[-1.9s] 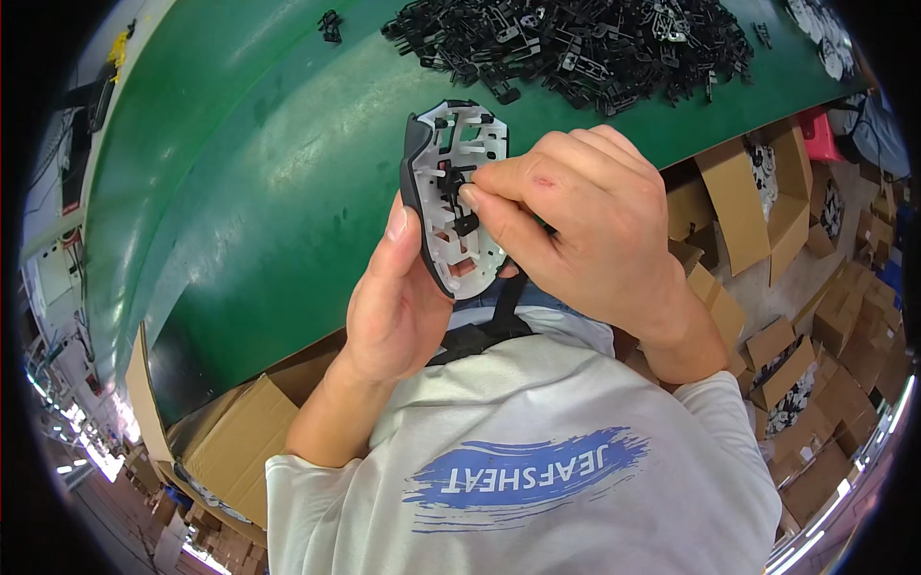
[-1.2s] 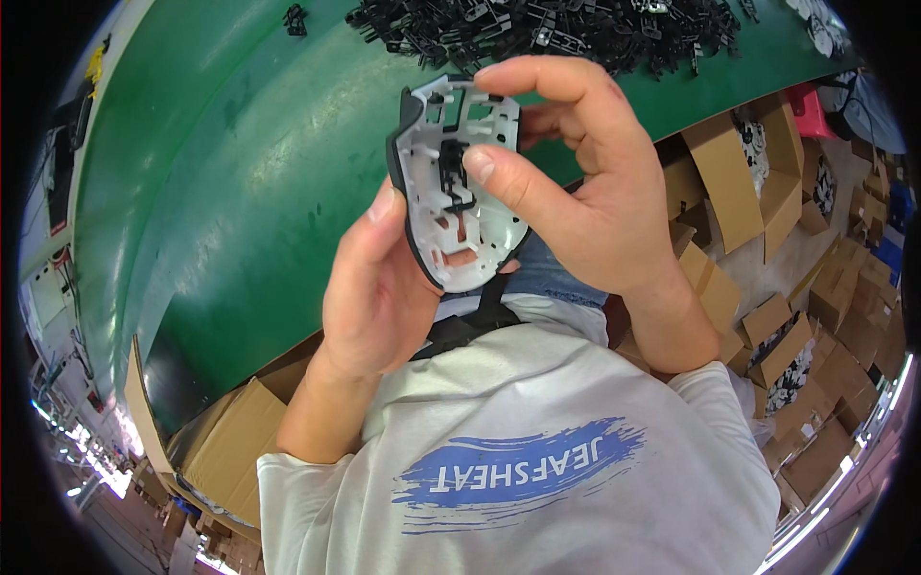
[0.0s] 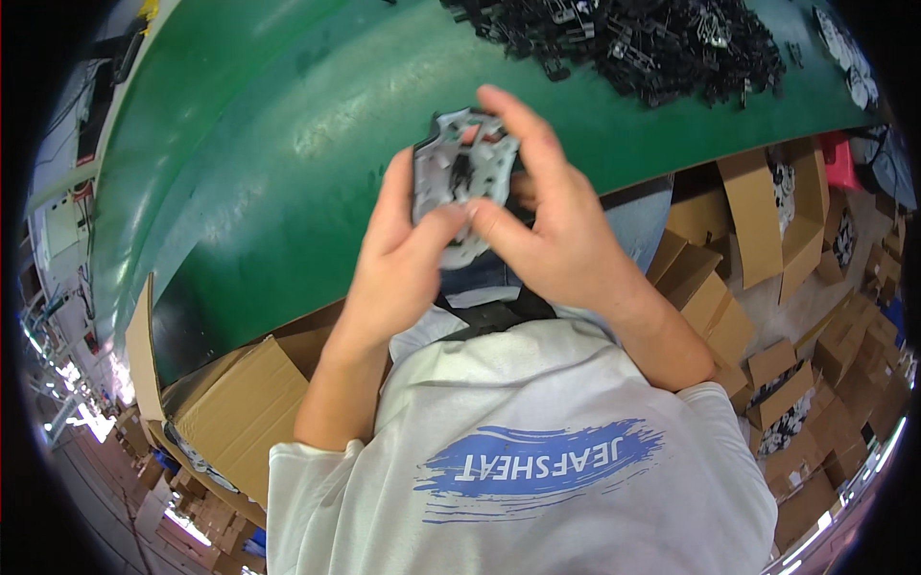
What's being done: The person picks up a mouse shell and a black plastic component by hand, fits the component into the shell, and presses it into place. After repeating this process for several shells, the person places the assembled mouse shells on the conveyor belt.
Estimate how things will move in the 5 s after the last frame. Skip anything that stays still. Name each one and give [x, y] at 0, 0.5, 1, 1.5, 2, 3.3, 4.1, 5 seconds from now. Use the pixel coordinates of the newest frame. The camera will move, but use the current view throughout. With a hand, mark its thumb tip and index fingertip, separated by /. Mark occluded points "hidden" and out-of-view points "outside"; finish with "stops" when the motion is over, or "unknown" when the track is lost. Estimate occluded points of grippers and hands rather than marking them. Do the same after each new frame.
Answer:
white and black mouse shell: [463, 184] [146, 431] [170, 425] hidden hidden hidden hidden hidden
white and black mouse shell: hidden hidden outside outside [318, 34] [499, 151] [534, 166] [515, 162]
small black plastic component: hidden hidden [379, 74] [524, 121] [525, 110] [516, 140] [554, 155] [521, 168]
left hand: [456, 210]/[449, 146] [148, 437]/[136, 425] [179, 425]/[188, 424] outside [241, 24]/outside [407, 104]/[511, 88] [464, 122]/[527, 100] [491, 186]/[488, 122]
right hand: [485, 202]/[492, 95] [349, 14]/outside [412, 60]/[408, 50] [529, 145]/[530, 133] [522, 146]/[530, 130] [525, 139]/[540, 141] [555, 144]/[563, 84] [526, 185]/[547, 88]

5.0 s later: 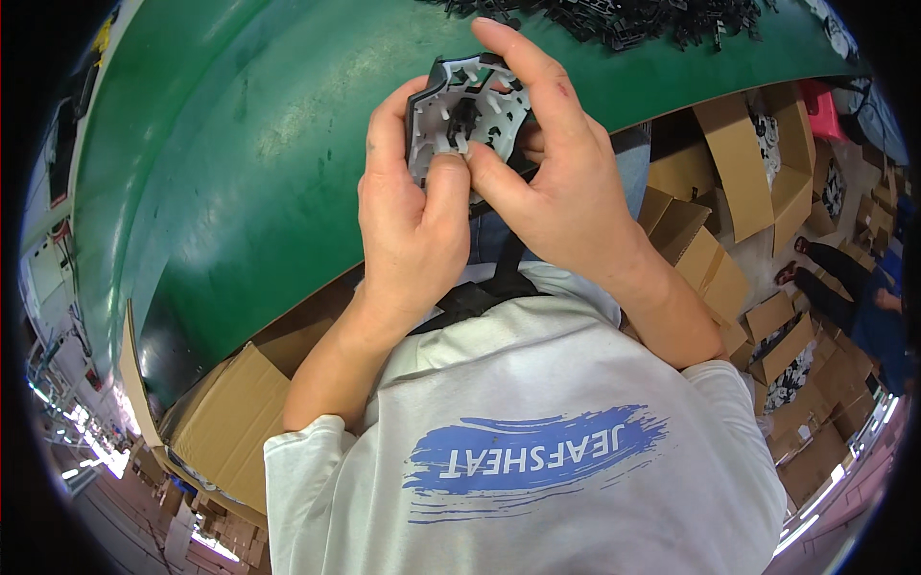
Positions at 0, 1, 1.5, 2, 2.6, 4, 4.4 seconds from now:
white and black mouse shell: [466, 122] [178, 494] hidden hidden hidden hidden hidden
white and black mouse shell: hidden hidden hidden outside outside [330, 104] [298, 84]
small black plastic component: hidden hidden hidden hidden [471, 59] [411, 101] [405, 100]
small black plastic component: hidden hidden [342, 62] [378, 100] stops
left hand: [445, 153]/[433, 85] [171, 499]/[173, 486] [151, 452]/[141, 449] outside outside [297, 142]/[315, 71] [241, 136]/[289, 42]
right hand: [482, 146]/[490, 37] outside [392, 40]/[387, 36] [506, 25]/[511, 19] [502, 69]/[499, 53] [434, 98]/[437, 80] [370, 218]/[355, 188]

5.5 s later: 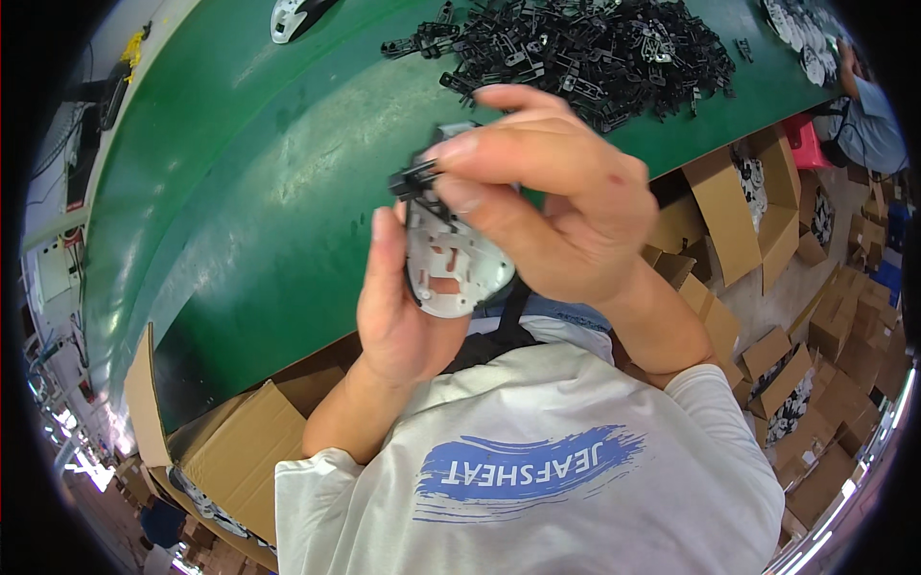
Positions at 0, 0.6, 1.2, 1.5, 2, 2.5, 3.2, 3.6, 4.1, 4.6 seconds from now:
white and black mouse shell: [458, 230] [443, 216] [477, 223] [490, 228] [506, 218] [506, 203] [494, 223] [480, 245] [477, 227] [162, 323]
small black plastic component: [423, 190] [450, 217] [481, 219] [480, 221] [506, 211] [502, 203] [490, 221] [475, 235] [477, 225] [153, 313]
left hand: [357, 217]/[439, 159] [369, 239]/[417, 147] [415, 232]/[455, 153] [438, 231]/[470, 154] [412, 220]/[483, 166] [483, 225]/[484, 183] [474, 243]/[475, 205] [466, 262]/[458, 188] [374, 195]/[456, 159] [139, 363]/[136, 316]
right hand: [455, 189]/[453, 161] [476, 201]/[467, 188] [514, 221]/[514, 214] [517, 222]/[512, 216] [537, 205]/[523, 129] [526, 225]/[525, 118] [511, 270]/[494, 155] [498, 256]/[476, 138] [525, 244]/[490, 108] [500, 120]/[494, 53]

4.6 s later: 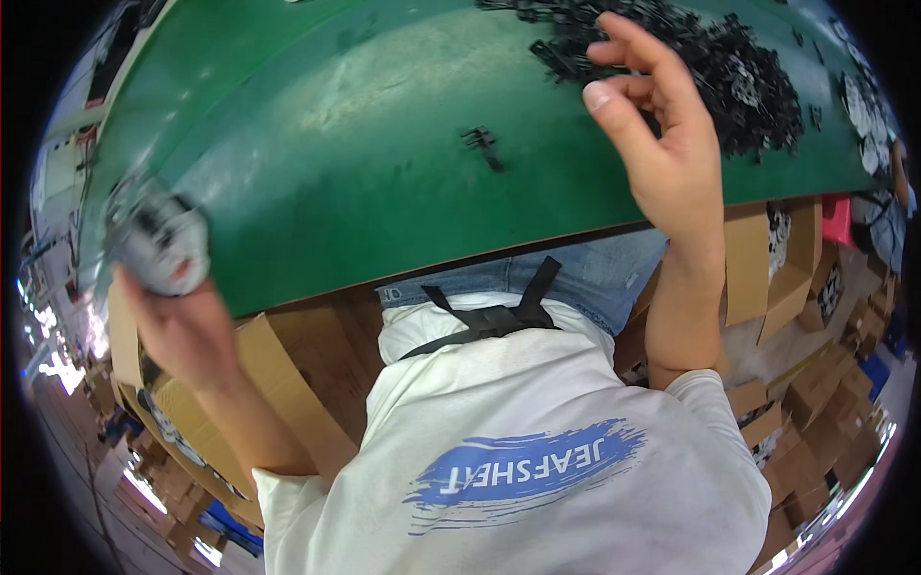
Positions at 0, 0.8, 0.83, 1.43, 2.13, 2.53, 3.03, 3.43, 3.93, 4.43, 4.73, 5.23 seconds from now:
white and black mouse shell: [158, 237] [282, 500] [283, 497] hidden hidden hidden hidden hidden hidden hidden hidden hidden
white and black mouse shell: hidden outside outside outside [325, 135] [380, 120] [425, 129] [450, 149] [472, 159] [472, 167] stops
small black plastic component: [482, 147] [494, 136] [494, 136] [502, 129] [480, 142] [492, 112] [436, 143] [446, 135] [463, 145] [459, 152] [476, 154] [473, 161]
left hand: [125, 280]/[132, 226] [263, 508]/[262, 503] [267, 504]/[268, 500] [247, 56]/[220, 33] [279, 150]/[324, 112] [319, 127]/[385, 94] [342, 131]/[421, 76] [373, 144]/[448, 95] [388, 138]/[465, 99] [405, 149]/[470, 113] [404, 160]/[473, 109] [456, 199]/[457, 132]
right hand: [593, 104]/[603, 35] [522, 105]/[519, 93] [528, 103]/[526, 91] [514, 136]/[514, 126] [509, 160]/[495, 134] [511, 130]/[510, 115] [460, 150]/[483, 136] [487, 141]/[502, 133] [501, 153]/[517, 145] [503, 166]/[510, 147] [523, 150]/[510, 64] [492, 197]/[491, 73]

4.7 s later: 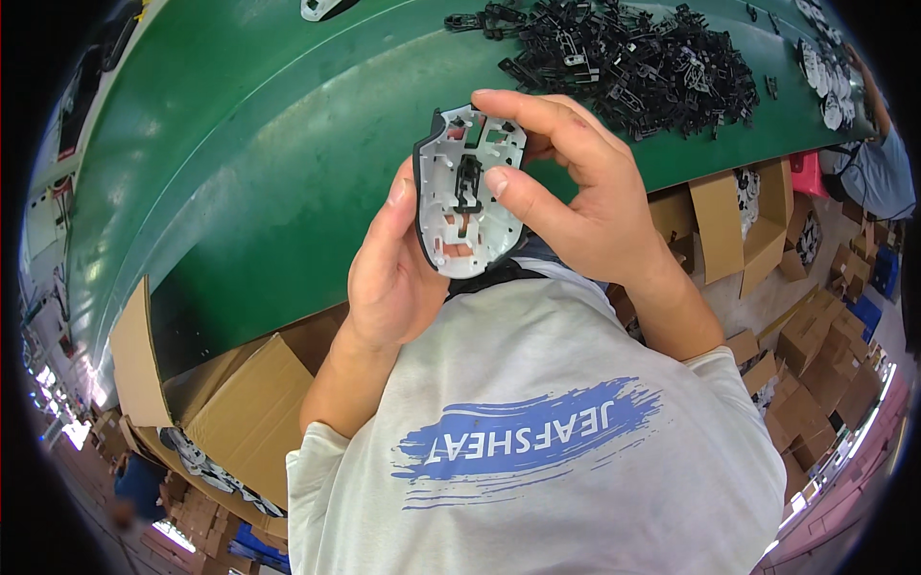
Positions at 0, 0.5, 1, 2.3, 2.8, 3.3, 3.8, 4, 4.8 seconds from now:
white and black mouse shell: [469, 190] [464, 185] [461, 172] [178, 370] [185, 436] [266, 524] hidden hidden hidden
white and black mouse shell: hidden hidden hidden [272, 21] [272, 21] [272, 21] [272, 21] [272, 21] [251, 201]
small black plastic component: [468, 184] [463, 183] [460, 169] [170, 348] [186, 409] hidden hidden hidden hidden
left hand: [407, 191]/[455, 135] [449, 213]/[442, 154] [449, 192]/[445, 153] [148, 395]/[137, 325] [160, 457]/[127, 384] [255, 518]/[257, 514] [186, 470]/[180, 462] [152, 226]/[142, 204] [217, 203]/[246, 153]
right hand: [504, 173]/[487, 102] [480, 210]/[471, 109] [476, 194]/[463, 104] [477, 111]/[456, 70] [504, 104]/[477, 75] [495, 87]/[473, 64] [497, 129]/[476, 106] [510, 138]/[493, 114] [448, 35]/[447, 23]

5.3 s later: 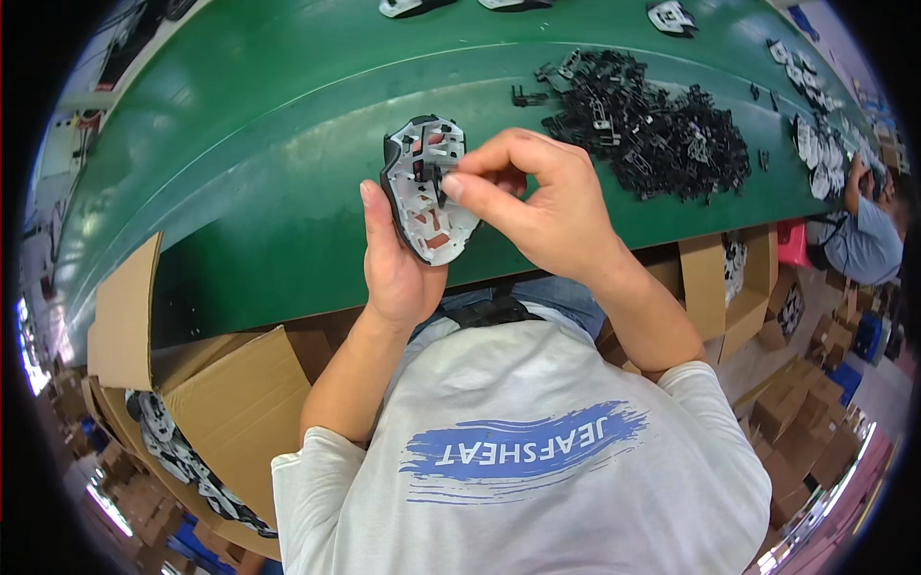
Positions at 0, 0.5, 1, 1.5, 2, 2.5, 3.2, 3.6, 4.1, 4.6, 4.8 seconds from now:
white and black mouse shell: [430, 188] [458, 197] [478, 204] [490, 208] [486, 218] [494, 228] [493, 221] [494, 213] [506, 205] [177, 356] [145, 439]
small black plastic component: [430, 178] [457, 196] [474, 200] [485, 202] [484, 215] [489, 221] [494, 215] [492, 208] [502, 202] hidden hidden
left hand: [351, 184]/[430, 139] [395, 182]/[464, 153] [414, 175]/[484, 160] [426, 179]/[489, 163] [430, 192]/[492, 171] [435, 206]/[489, 175] [486, 235]/[483, 195] [478, 223]/[467, 182] [488, 218]/[477, 175] [185, 367]/[166, 335] [153, 441]/[135, 437]
right hand: [459, 193]/[462, 179] [481, 192]/[490, 187] [493, 197]/[503, 195] [500, 208]/[513, 207] [505, 223]/[513, 216] [518, 225]/[521, 206] [516, 239]/[517, 168] [507, 227]/[515, 159] [514, 221]/[520, 152] [517, 105]/[524, 74] [536, 93]/[539, 82]

